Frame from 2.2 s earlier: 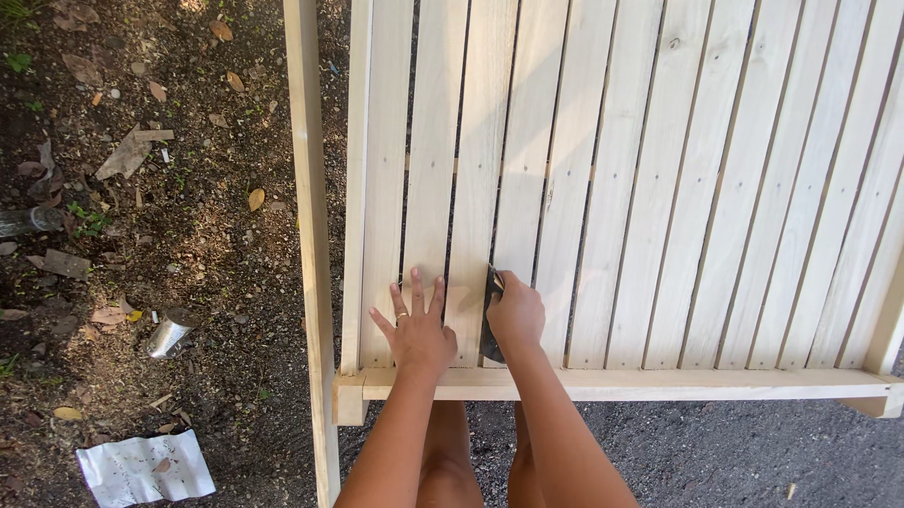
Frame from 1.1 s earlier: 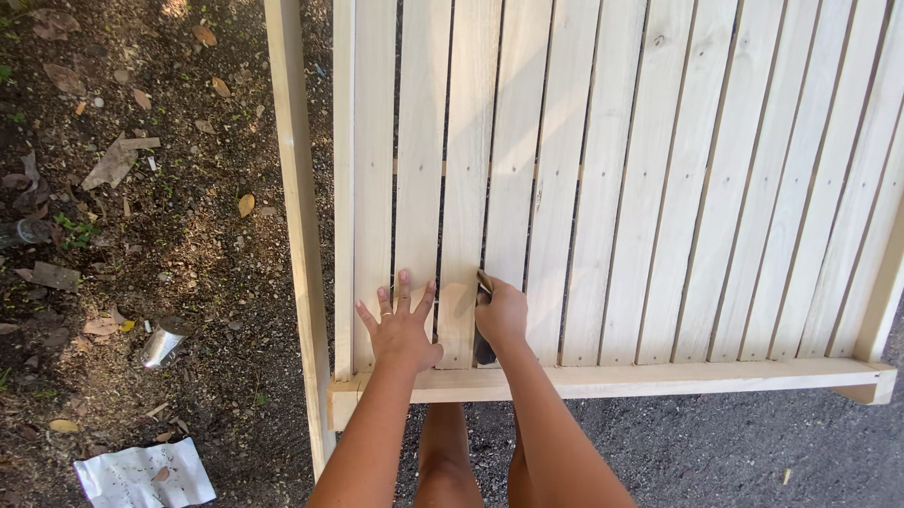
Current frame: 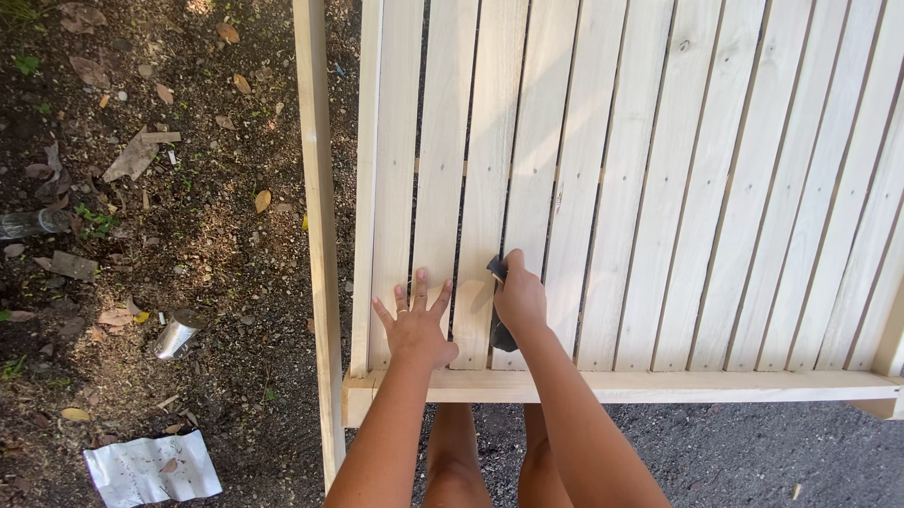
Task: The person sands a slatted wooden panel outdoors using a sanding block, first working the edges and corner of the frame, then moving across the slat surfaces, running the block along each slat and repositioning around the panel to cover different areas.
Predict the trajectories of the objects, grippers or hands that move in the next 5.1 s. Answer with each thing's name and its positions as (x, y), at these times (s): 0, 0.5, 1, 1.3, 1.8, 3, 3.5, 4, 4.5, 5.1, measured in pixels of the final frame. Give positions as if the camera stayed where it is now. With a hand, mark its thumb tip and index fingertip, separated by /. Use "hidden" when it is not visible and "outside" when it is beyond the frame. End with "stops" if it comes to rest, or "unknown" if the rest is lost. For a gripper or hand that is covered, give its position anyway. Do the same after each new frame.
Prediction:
folded black sandpaper: (501, 306) (503, 341) (506, 332) (504, 343) (505, 342) (561, 223) (489, 289) (549, 180) (587, 304) (638, 40)
left hand: (442, 353)/(449, 281) (441, 356)/(448, 283) (447, 354)/(448, 284) (444, 354)/(448, 283) (444, 357)/(448, 285) (441, 357)/(446, 284) (424, 329)/(430, 268) (411, 286)/(405, 251) (483, 249)/(468, 206) (503, 217)/(478, 186)
right hand: (505, 286)/(508, 272) (496, 290)/(505, 283) (493, 285)/(503, 276) (494, 288)/(503, 281) (493, 288)/(506, 283) (571, 190)/(580, 179) (489, 331)/(451, 302) (501, 205)/(499, 159) (560, 345)/(544, 297) (577, 42)/outside

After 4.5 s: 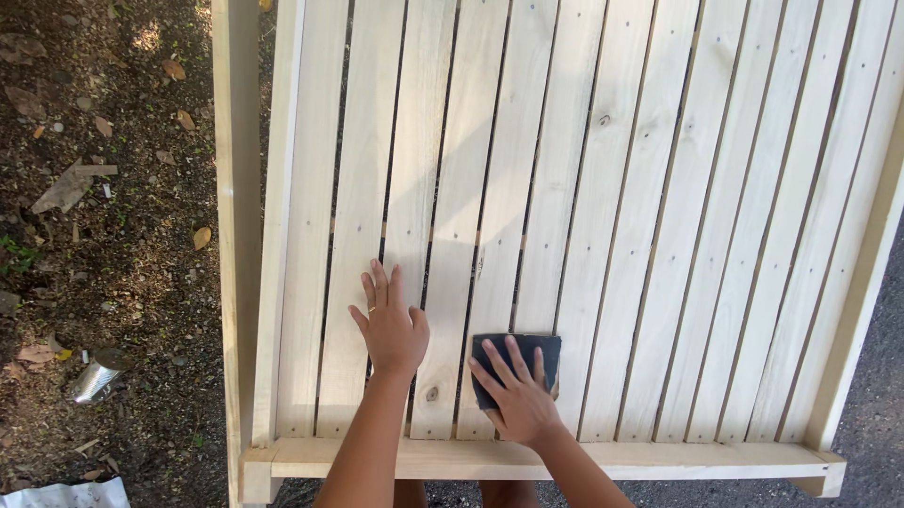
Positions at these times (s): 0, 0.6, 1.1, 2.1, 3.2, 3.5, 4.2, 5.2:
folded black sandpaper: (516, 370) (559, 113) (532, 298) (618, 201) (506, 373) (517, 213) (444, 344) (517, 219)
left hand: (408, 309)/(394, 264) (427, 278)/(403, 246) (428, 285)/(403, 253) (425, 275)/(402, 237) (427, 436)/(431, 427) (430, 432)/(436, 425) (431, 430)/(433, 426) (431, 431)/(440, 423)
right hand: (487, 411)/(471, 361) (499, 111)/(516, 58) (494, 319)/(487, 280) (565, 207)/(578, 158) (514, 423)/(481, 416) (472, 242)/(451, 204) (436, 379)/(397, 367) (484, 250)/(465, 213)

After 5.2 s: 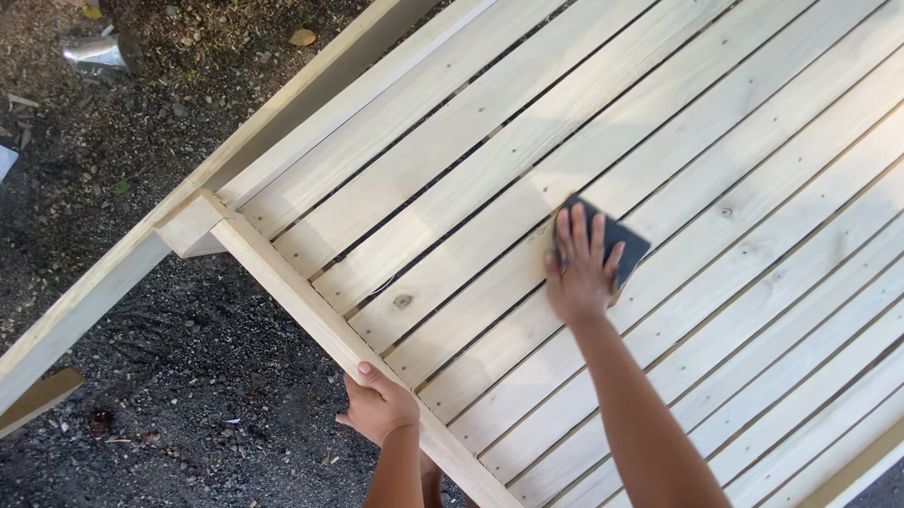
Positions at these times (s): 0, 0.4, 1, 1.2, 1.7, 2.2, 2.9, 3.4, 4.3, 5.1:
folded black sandpaper: (599, 247) (643, 352) (676, 436) (704, 424) (731, 424) (670, 481) (739, 475) outside outside outside
left hand: (358, 362)/(362, 368) (344, 364)/(344, 372) (321, 369)/(324, 384) (319, 371)/(276, 379) (535, 507)/(528, 456) outside/(543, 456) (522, 502)/(530, 451) (521, 495)/(529, 450) (517, 494)/(526, 448) outside/(551, 463)
right hand: (546, 250)/(561, 205) (593, 346)/(609, 307) (633, 413)/(659, 382) (658, 397)/(692, 371) (687, 392)/(721, 367) (627, 461)/(653, 431) (697, 451)/(725, 425) (654, 507)/(681, 477) (704, 487)/(727, 459) outside/(649, 505)

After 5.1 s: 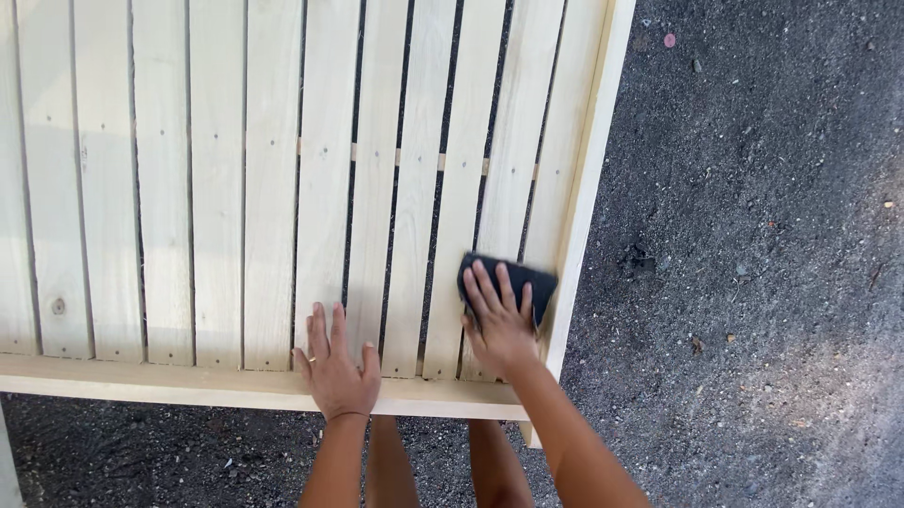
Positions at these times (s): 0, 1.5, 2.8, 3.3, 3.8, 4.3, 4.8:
folded black sandpaper: (506, 294) (471, 288) (534, 197) (530, 192) (508, 210) (533, 159) (465, 305)
left hand: (367, 347)/(339, 302) (389, 351)/(367, 303) (391, 350)/(371, 303) (391, 352)/(370, 303) (392, 351)/(370, 304) (392, 351)/(372, 306) (383, 336)/(352, 287)
right hand: (460, 311)/(462, 264) (432, 315)/(426, 268) (523, 171)/(541, 161) (525, 168)/(535, 151) (506, 170)/(514, 166) (550, 112)/(558, 107) (436, 345)/(429, 289)

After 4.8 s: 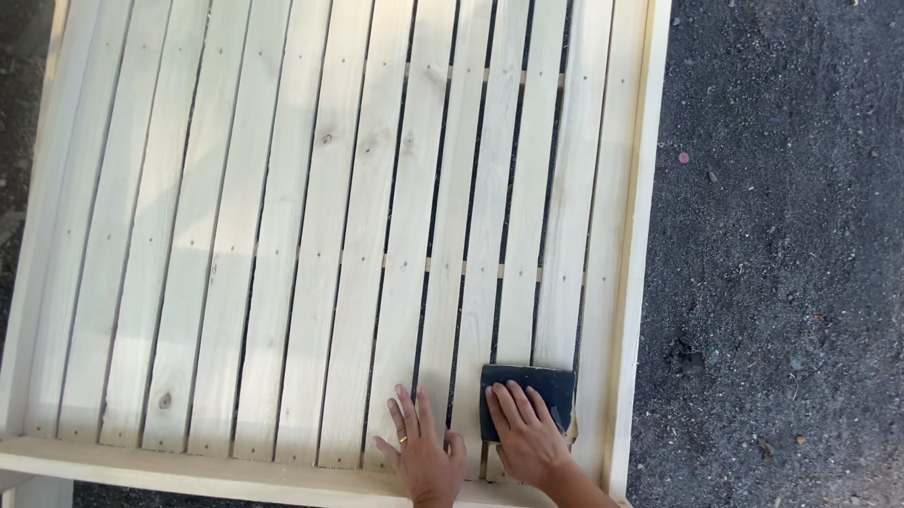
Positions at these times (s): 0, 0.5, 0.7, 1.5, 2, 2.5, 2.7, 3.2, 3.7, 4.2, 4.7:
folded black sandpaper: (527, 402) (529, 330) (519, 417) (486, 393) (518, 408) (569, 288) (556, 418) (569, 266) (519, 268) (484, 406) (442, 321)
left hand: (448, 433)/(418, 383) (430, 319)/(408, 279) (430, 323)/(408, 283) (425, 327)/(404, 287) (424, 327)/(406, 287) (424, 326)/(406, 286) (424, 327)/(405, 288) (422, 329)/(403, 290) (428, 325)/(409, 285) (419, 323)/(404, 286) (380, 359)/(355, 330)
right hand: (500, 443)/(491, 386) (489, 343)/(500, 298) (472, 431)/(485, 382) (448, 400)/(460, 353) (473, 405)/(493, 358) (521, 287)/(541, 245) (507, 413)/(529, 371) (530, 269)/(543, 230) (471, 268)/(492, 224) (449, 423)/(443, 372) (408, 345)/(402, 292)

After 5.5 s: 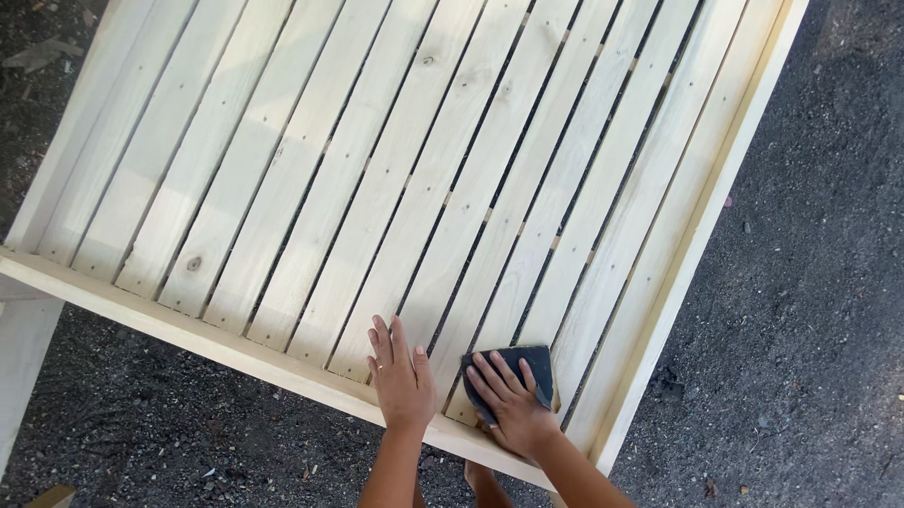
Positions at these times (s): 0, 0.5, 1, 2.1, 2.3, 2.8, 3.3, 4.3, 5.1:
folded black sandpaper: (508, 385) (482, 317) (435, 231) (456, 240) (510, 129) (460, 190) (476, 129) (489, 210) (526, 53)
left hand: (418, 345)/(392, 317) (445, 284)/(461, 245) (461, 262)/(455, 212) (491, 273)/(494, 229) (538, 165)/(548, 120) (495, 225)/(491, 181) (513, 164)/(508, 119) (540, 214)/(512, 184) (576, 56)/(547, 22)
right hand: (476, 410)/(467, 362) (507, 254)/(493, 264) (561, 143)/(577, 118) (543, 183)/(562, 152) (542, 185)/(561, 155) (542, 184)/(560, 154) (542, 188)/(560, 157) (577, 155)/(582, 117) (587, 100)/(589, 58)

